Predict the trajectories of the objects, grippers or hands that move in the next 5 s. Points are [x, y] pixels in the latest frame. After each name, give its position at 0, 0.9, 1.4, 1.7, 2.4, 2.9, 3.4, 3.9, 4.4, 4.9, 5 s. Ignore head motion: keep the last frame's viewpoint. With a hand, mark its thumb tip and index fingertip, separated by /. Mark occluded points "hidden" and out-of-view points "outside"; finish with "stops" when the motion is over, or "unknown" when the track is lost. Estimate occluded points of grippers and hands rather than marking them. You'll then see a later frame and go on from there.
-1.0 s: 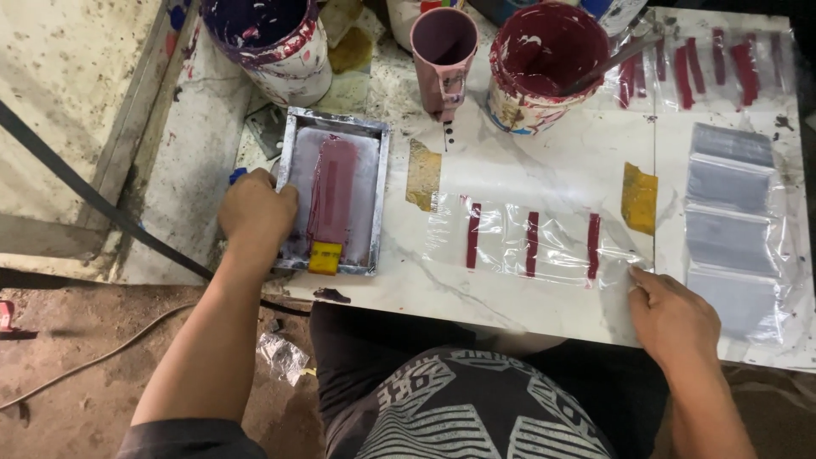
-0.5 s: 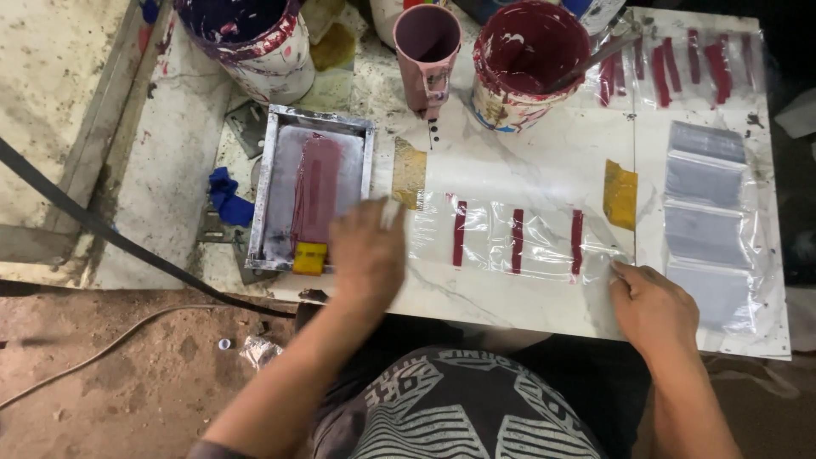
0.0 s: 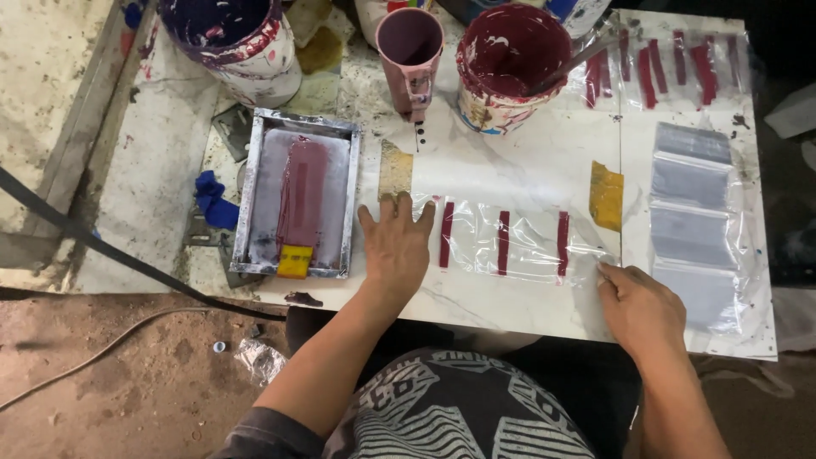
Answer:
clear plastic strip with three red stripes: [504, 242] [506, 239] [506, 239] [505, 239] [507, 238] [517, 230] [634, 199] [686, 107] [662, 68] [651, 69] [651, 69]
left hand: [406, 239]/[426, 205] [405, 213]/[432, 190] [412, 219]/[433, 191] [415, 214]/[433, 199] [420, 220]/[403, 215] [416, 212]/[405, 217] [531, 203]/[522, 218] [594, 115]/[593, 127] [589, 78]/[587, 93] [619, 58]/[565, 58] [640, 74]/[582, 73]
right hand: [608, 281]/[602, 265] [624, 280]/[621, 256] [620, 275]/[619, 257] [619, 277]/[616, 259] [616, 267]/[628, 258] [630, 260]/[634, 264] [766, 214]/[766, 221] [811, 114]/[804, 126] [769, 52]/[764, 62] [800, 64]/[811, 50] [805, 88]/outside

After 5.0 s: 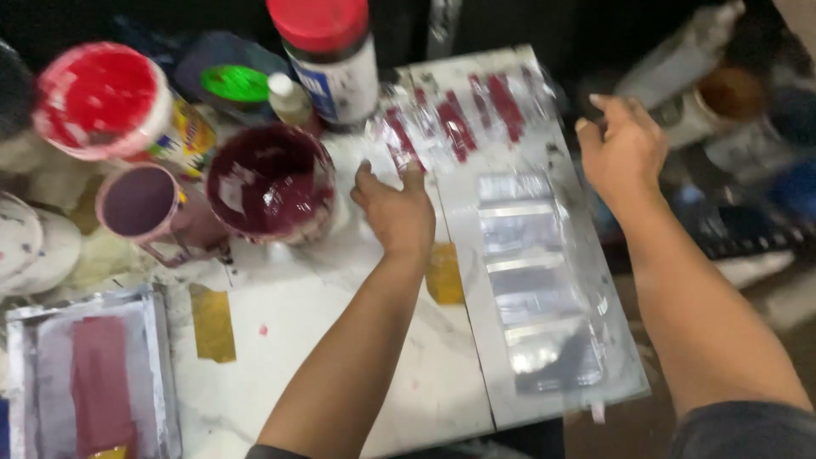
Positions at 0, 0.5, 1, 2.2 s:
blank clear plastic strip: [535, 280] [535, 280] [538, 275] [397, 375]
left hand: [410, 164]/[366, 165] [360, 396]/[358, 372] [290, 454]/[294, 432] [213, 409]/[265, 352]
right hand: [586, 121]/[593, 99] [544, 359]/[551, 330] [590, 331]/[607, 325] [487, 410]/[474, 409]

